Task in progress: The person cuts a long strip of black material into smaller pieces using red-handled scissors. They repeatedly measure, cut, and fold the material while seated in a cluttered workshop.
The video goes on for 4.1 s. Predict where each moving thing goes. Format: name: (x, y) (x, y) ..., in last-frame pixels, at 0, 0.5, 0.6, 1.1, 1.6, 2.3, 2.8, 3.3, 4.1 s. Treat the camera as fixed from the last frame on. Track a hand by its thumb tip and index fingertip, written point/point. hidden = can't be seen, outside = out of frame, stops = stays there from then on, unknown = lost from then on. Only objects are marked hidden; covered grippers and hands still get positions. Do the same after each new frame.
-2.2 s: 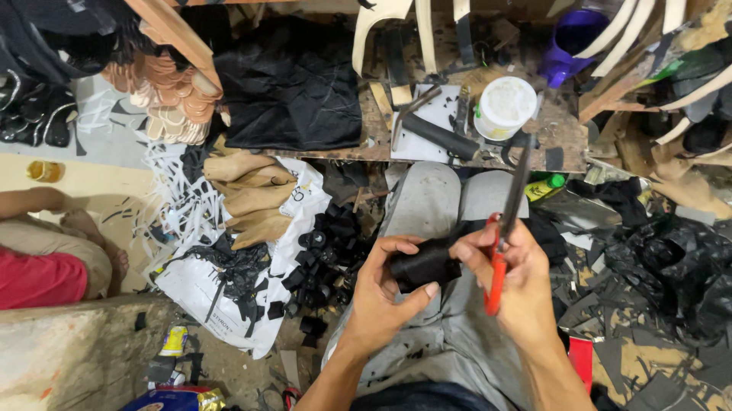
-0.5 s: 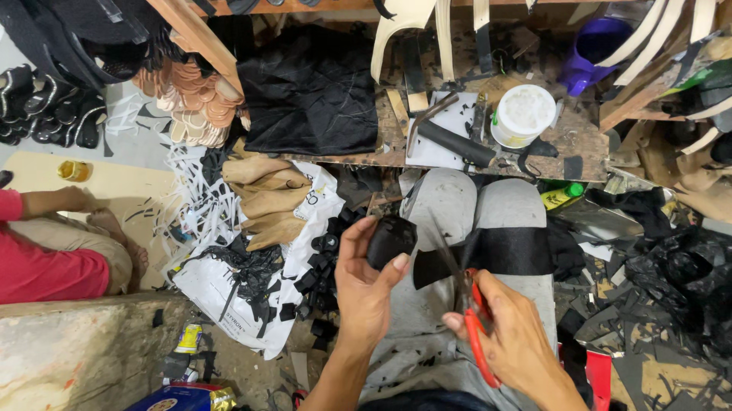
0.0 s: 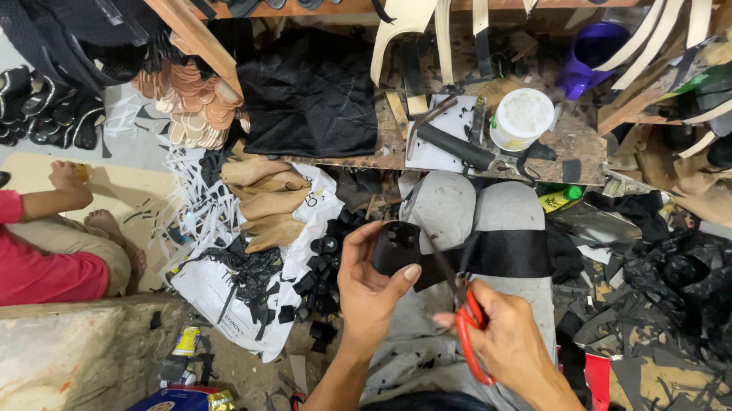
red-handled scissors: (460, 292) (472, 284) (461, 304) (432, 365) stops
black fabric-wrapped heel block: (396, 248) (384, 238) (377, 236) (446, 276) (452, 280) (471, 275) (465, 273) (467, 288) (471, 273)
left hand: (415, 268)/(381, 223) (351, 238)/(377, 213) (345, 237)/(371, 212) (444, 307)/(433, 247) (464, 312)/(441, 263) (478, 306)/(460, 261) (476, 286)/(453, 262) (472, 314)/(472, 263) (482, 293)/(456, 254)
right hand: (440, 316)/(473, 315) (461, 304)/(478, 312) (458, 333)/(468, 328) (504, 265)/(467, 244) (488, 266)/(447, 242) (500, 262)/(466, 235) (492, 267)/(466, 234) (491, 277)/(465, 259) (500, 268)/(472, 243)

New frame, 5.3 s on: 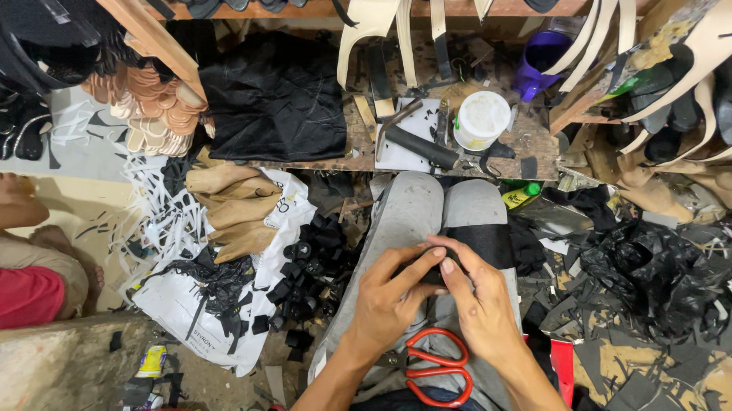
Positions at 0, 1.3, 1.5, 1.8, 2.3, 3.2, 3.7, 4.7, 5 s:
red-handled scissors: (406, 362) (406, 362) (406, 362) (406, 362) (406, 362) (401, 347) (513, 266) (499, 241) (491, 238)
black fabric-wrapped heel block: (435, 268) (392, 239) (393, 236) (402, 238) (399, 239) (355, 214) (386, 243) (400, 248) (382, 235)
left hand: (437, 287)/(438, 247) (370, 236)/(380, 206) (362, 236)/(383, 212) (375, 238)/(387, 216) (385, 244)/(384, 220) (338, 232)/(342, 201) (387, 265)/(366, 218) (407, 264)/(391, 233) (376, 243)/(374, 215)
right hand: (444, 263)/(433, 235) (448, 256)/(435, 248) (435, 255)/(437, 240) (447, 239)/(443, 224) (410, 269)/(425, 257) (436, 363)/(426, 330) (468, 310)/(485, 294) (432, 268)/(465, 253) (438, 263)/(462, 252)

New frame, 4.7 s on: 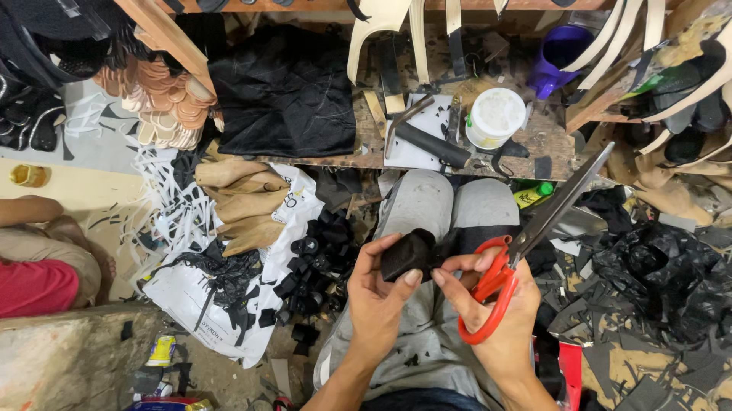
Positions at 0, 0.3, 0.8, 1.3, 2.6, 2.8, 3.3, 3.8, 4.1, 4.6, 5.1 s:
red-handled scissors: (515, 253) (504, 249) (495, 253) (501, 238) (454, 275) (438, 283) (431, 288) (458, 273) (451, 279) (437, 288) (430, 284)
black fabric-wrapped heel block: (407, 256) (389, 241) (417, 261) (398, 235) (378, 228) (375, 233) (381, 241) (372, 231) (365, 234) (369, 241) (381, 249)
left hand: (414, 273)/(398, 240) (383, 251)/(381, 220) (409, 263)/(413, 235) (395, 254)/(388, 216) (369, 246)/(358, 216) (390, 254)/(359, 218) (396, 260)/(362, 224) (347, 240)/(367, 210) (346, 244)/(360, 211) (355, 247)/(358, 219) (374, 254)/(373, 226)
right hand: (441, 279)/(477, 265) (447, 273)/(473, 263) (442, 291)/(464, 271) (457, 271)/(478, 254) (432, 304)/(462, 292) (423, 323)/(450, 263) (421, 316)/(435, 288) (448, 294)/(461, 307) (442, 301)/(451, 310) (421, 320)/(449, 275) (412, 318)/(448, 268)

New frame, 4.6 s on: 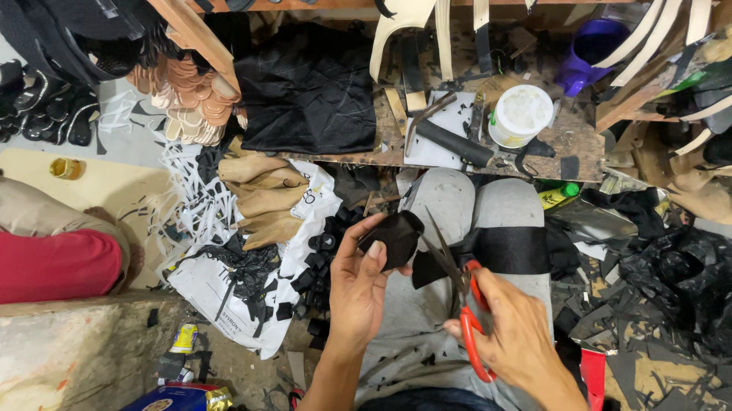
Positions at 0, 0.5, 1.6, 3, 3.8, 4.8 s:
red-handled scissors: (463, 290) (456, 286) (510, 238) (459, 290) (480, 286) (422, 380)
black fabric-wrapped heel block: (392, 240) (405, 248) (429, 259) (407, 247) (391, 240) (424, 271)
left hand: (379, 245)/(382, 217) (398, 253)/(397, 225) (431, 274)/(422, 238) (408, 257)/(399, 226) (365, 251)/(376, 214) (386, 270)/(411, 233)
right hand: (444, 322)/(474, 277) (435, 319)/(473, 270) (459, 273)/(485, 254) (435, 329)/(467, 270) (468, 313)/(475, 318) (471, 296)/(453, 274)

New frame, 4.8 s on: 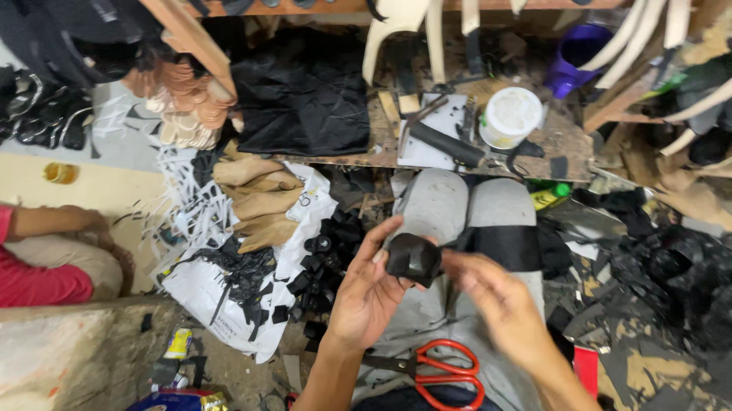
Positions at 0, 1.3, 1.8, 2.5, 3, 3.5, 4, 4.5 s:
black fabric-wrapped heel block: (413, 258) (435, 257) (445, 289) (444, 269) (442, 263) (446, 270) (442, 269) (434, 259)
left hand: (375, 256)/(400, 222) (418, 281)/(423, 230) (430, 307)/(441, 264) (448, 298)/(434, 244) (449, 288)/(426, 256) (457, 291)/(440, 241) (455, 285)/(434, 244) (445, 282)/(426, 230)
right hand: (459, 283)/(442, 263) (492, 256)/(458, 224) (463, 268)/(435, 258) (464, 250)/(442, 236) (477, 245)/(438, 233) (468, 248)/(435, 246) (455, 255)/(432, 240) (458, 254)/(435, 227)

